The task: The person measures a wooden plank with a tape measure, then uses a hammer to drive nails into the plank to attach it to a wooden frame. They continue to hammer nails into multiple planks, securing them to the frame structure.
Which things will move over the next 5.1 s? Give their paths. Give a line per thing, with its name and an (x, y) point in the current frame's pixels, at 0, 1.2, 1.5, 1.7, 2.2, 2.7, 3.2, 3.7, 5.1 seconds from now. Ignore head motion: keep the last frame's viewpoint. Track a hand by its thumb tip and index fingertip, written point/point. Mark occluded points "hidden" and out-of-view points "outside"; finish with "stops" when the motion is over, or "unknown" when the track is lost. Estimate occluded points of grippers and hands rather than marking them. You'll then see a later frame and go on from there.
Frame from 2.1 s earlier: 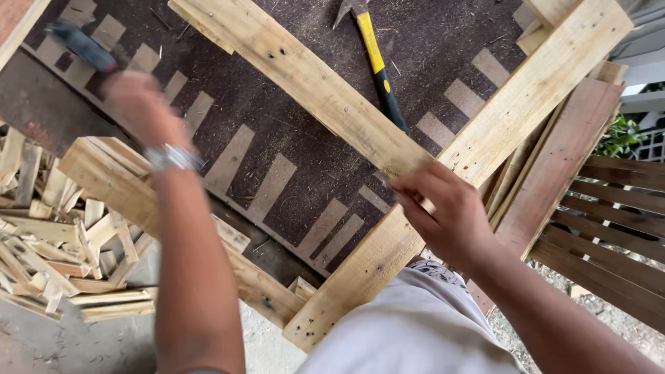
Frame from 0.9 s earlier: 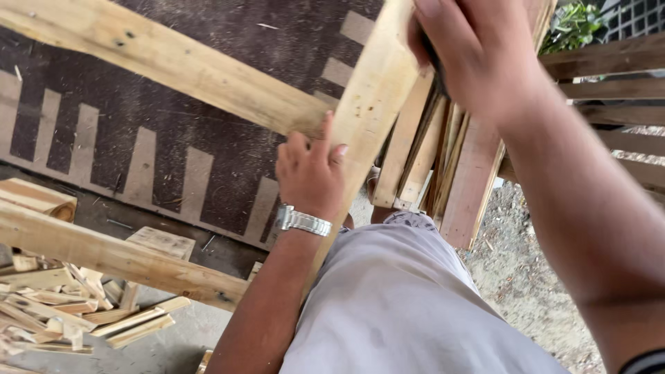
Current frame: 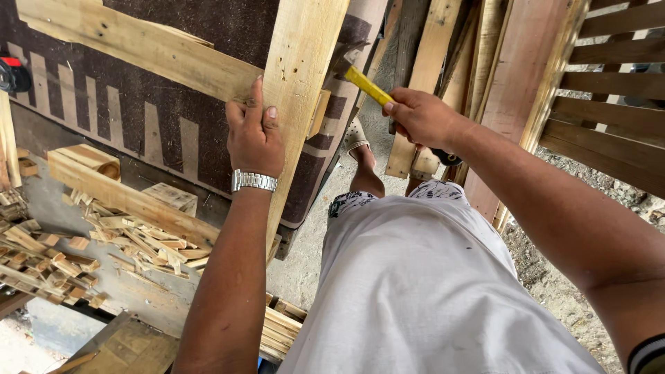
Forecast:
claw hammer with yellow and black handle: (384, 100) (379, 93) (372, 101) (376, 98) (368, 105) (359, 166) (335, 178) (332, 176) (372, 146)
left hand: (273, 109)/(258, 78) (266, 110)/(253, 80) (267, 108)/(253, 79) (268, 110)/(254, 78) (268, 109)/(253, 79) (272, 107)/(255, 73) (277, 95)/(260, 62) (279, 94)/(263, 62) (282, 97)/(266, 63)
right hand: (387, 105)/(388, 118) (379, 104)/(379, 118) (379, 105)/(380, 119) (378, 109)/(378, 123) (377, 109)/(378, 123) (351, 183)/(352, 179) (332, 183)/(333, 182) (330, 181)/(330, 182) (367, 154)/(367, 154)

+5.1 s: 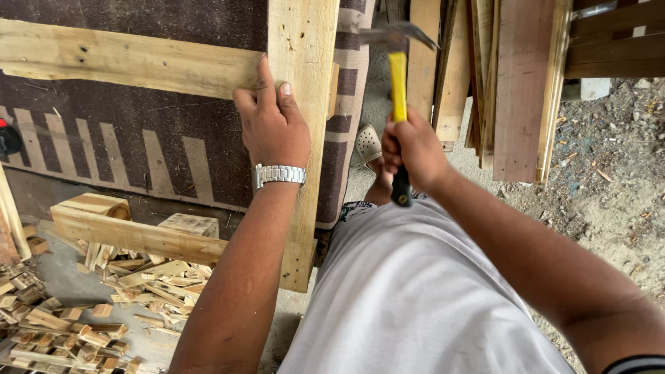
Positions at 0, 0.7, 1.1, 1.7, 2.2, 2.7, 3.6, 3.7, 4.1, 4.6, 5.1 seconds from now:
claw hammer with yellow and black handle: (399, 106) (493, 136) (481, 127) (470, 124) (463, 132) (447, 91) (418, 100) (431, 92) (456, 90) (431, 81) (664, 96)
short pale crosspiece plank with blocks: (146, 62) (130, 44) stops
small metal nail: hidden (273, 69) (307, 48) (294, 47) (338, 47) (334, 51) (343, 50) (347, 47) hidden hidden hidden
left hand: (285, 89)/(261, 58) (276, 83)/(279, 73) (319, 42)/(318, 36) (302, 48)/(309, 47) (338, 49)/(337, 43) (335, 49)/(336, 42) (343, 51)/(342, 50) (346, 48)/(343, 41) (353, 109)/(288, 90) (363, 101)/(306, 94) (357, 103)/(299, 94)
right hand: (388, 126)/(388, 127) (485, 154)/(484, 155) (475, 153)/(471, 154) (467, 150)/(464, 146) (458, 154)/(455, 151) (447, 133)/(449, 97) (434, 133)/(442, 122) (445, 125)/(452, 119) (450, 118)/(455, 116) (452, 105)/(459, 114) (495, 119)/(489, 112)

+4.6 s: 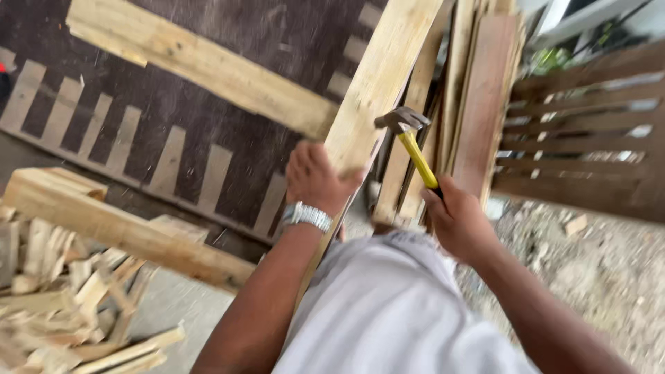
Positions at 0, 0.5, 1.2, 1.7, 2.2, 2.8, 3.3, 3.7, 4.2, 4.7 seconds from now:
claw hammer with yellow and black handle: (424, 169) (570, 206) (412, 174) (412, 173) (411, 172) (413, 175) (428, 166) (412, 168) (522, 187) (464, 209)
small metal nail: hidden hidden (301, 142) (329, 137) (309, 139) (347, 132) (347, 134) (350, 132) hidden hidden
left hand: (365, 170)/(324, 151) (361, 170)/(320, 149) (293, 145)/(296, 135) (335, 139)/(334, 136) (305, 141)/(317, 129) (351, 132)/(347, 128) (349, 135)/(346, 130) (349, 134)/(347, 130) (356, 194)/(311, 169) (360, 188)/(315, 162)
right hand: (436, 189)/(439, 197) (483, 200)/(478, 196) (412, 191)/(418, 196) (410, 190)/(414, 196) (409, 190)/(414, 196) (412, 190)/(415, 198) (430, 196)/(432, 192) (418, 196)/(424, 201) (464, 203)/(460, 197) (409, 185)/(409, 180)

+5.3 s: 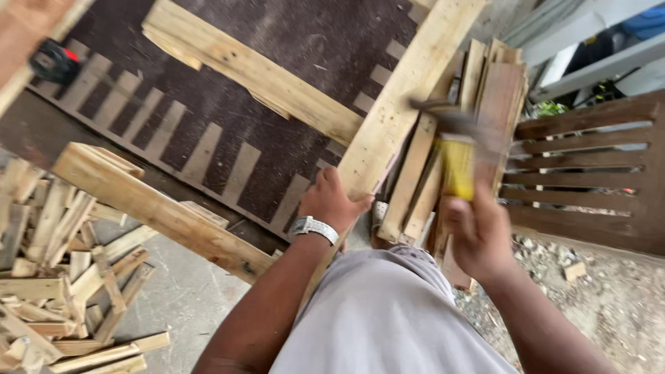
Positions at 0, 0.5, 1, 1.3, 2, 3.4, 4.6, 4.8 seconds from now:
claw hammer with yellow and black handle: (459, 177) (416, 185) (396, 171) (397, 164) (340, 175) (261, 152) stops
reddish-brown wooden plank: (21, 29) (21, 29) (21, 29) (21, 29) (21, 29) (133, 33) (240, 25) (225, 33)
left hand: (371, 198)/(334, 174) (369, 200)/(331, 172) (365, 197)/(326, 172) (360, 196)/(318, 169) (256, 198)/(251, 181) (30, 173)/outside (162, 204)/(127, 137) (137, 193)/(113, 139)
right hand: (442, 193)/(441, 191) (423, 195)/(426, 181) (395, 190)/(402, 198) (394, 183)/(399, 191) (347, 200)/(354, 159) (274, 199)/(294, 182) (231, 202)/(248, 192) (213, 168)/(228, 154)

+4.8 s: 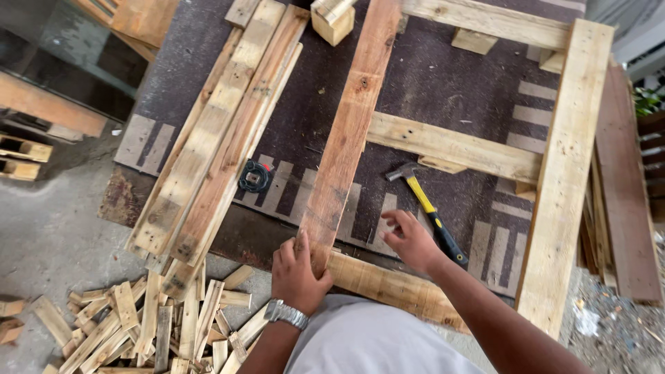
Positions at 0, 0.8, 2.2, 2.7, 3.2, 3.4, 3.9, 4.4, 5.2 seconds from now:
reddish-brown wooden plank: (353, 116) (364, 130) (380, 154) (316, 178) (317, 178) (301, 180) (314, 189) (319, 181) (327, 184)
left hand: (326, 271)/(299, 228) (314, 286)/(302, 257) (335, 322)/(319, 283) (328, 307)/(313, 279) (327, 304)/(312, 276) (325, 301)/(313, 280) (325, 290)/(323, 241) (326, 283)/(328, 236) (327, 282)/(330, 236)
right hand: (382, 233)/(384, 217) (358, 189)/(359, 184) (397, 42)/(422, 16) unknown

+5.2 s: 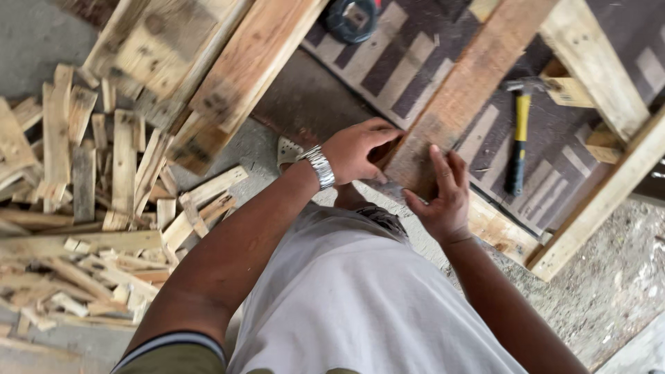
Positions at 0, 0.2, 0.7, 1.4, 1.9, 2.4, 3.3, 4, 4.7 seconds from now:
claw hammer with yellow and black handle: (521, 133) (521, 133) (505, 128) (554, 186) (468, 307) (422, 277) (393, 254) (464, 187) (441, 249)
reddish-brown wooden plank: (483, 64) (498, 59) (525, 57) stops
small metal nail: hidden hidden hidden (435, 148) (480, 148) (419, 168) (416, 167) (418, 164) (418, 171)
left hand: (382, 182)/(400, 130) (379, 180)/(397, 130) (435, 168)/(443, 168) (433, 137)/(432, 139) (472, 146)/(485, 144) (418, 166)/(421, 166) (415, 166)/(417, 167) (415, 165)/(418, 164) (417, 171)/(418, 173)
right hand: (406, 195)/(435, 148) (401, 196)/(431, 148) (498, 158)/(518, 142) (529, 215)/(532, 208) (432, 313)/(441, 311) (391, 290)/(405, 286) (371, 273)/(386, 260) (462, 212)/(458, 177) (412, 267)/(422, 259)

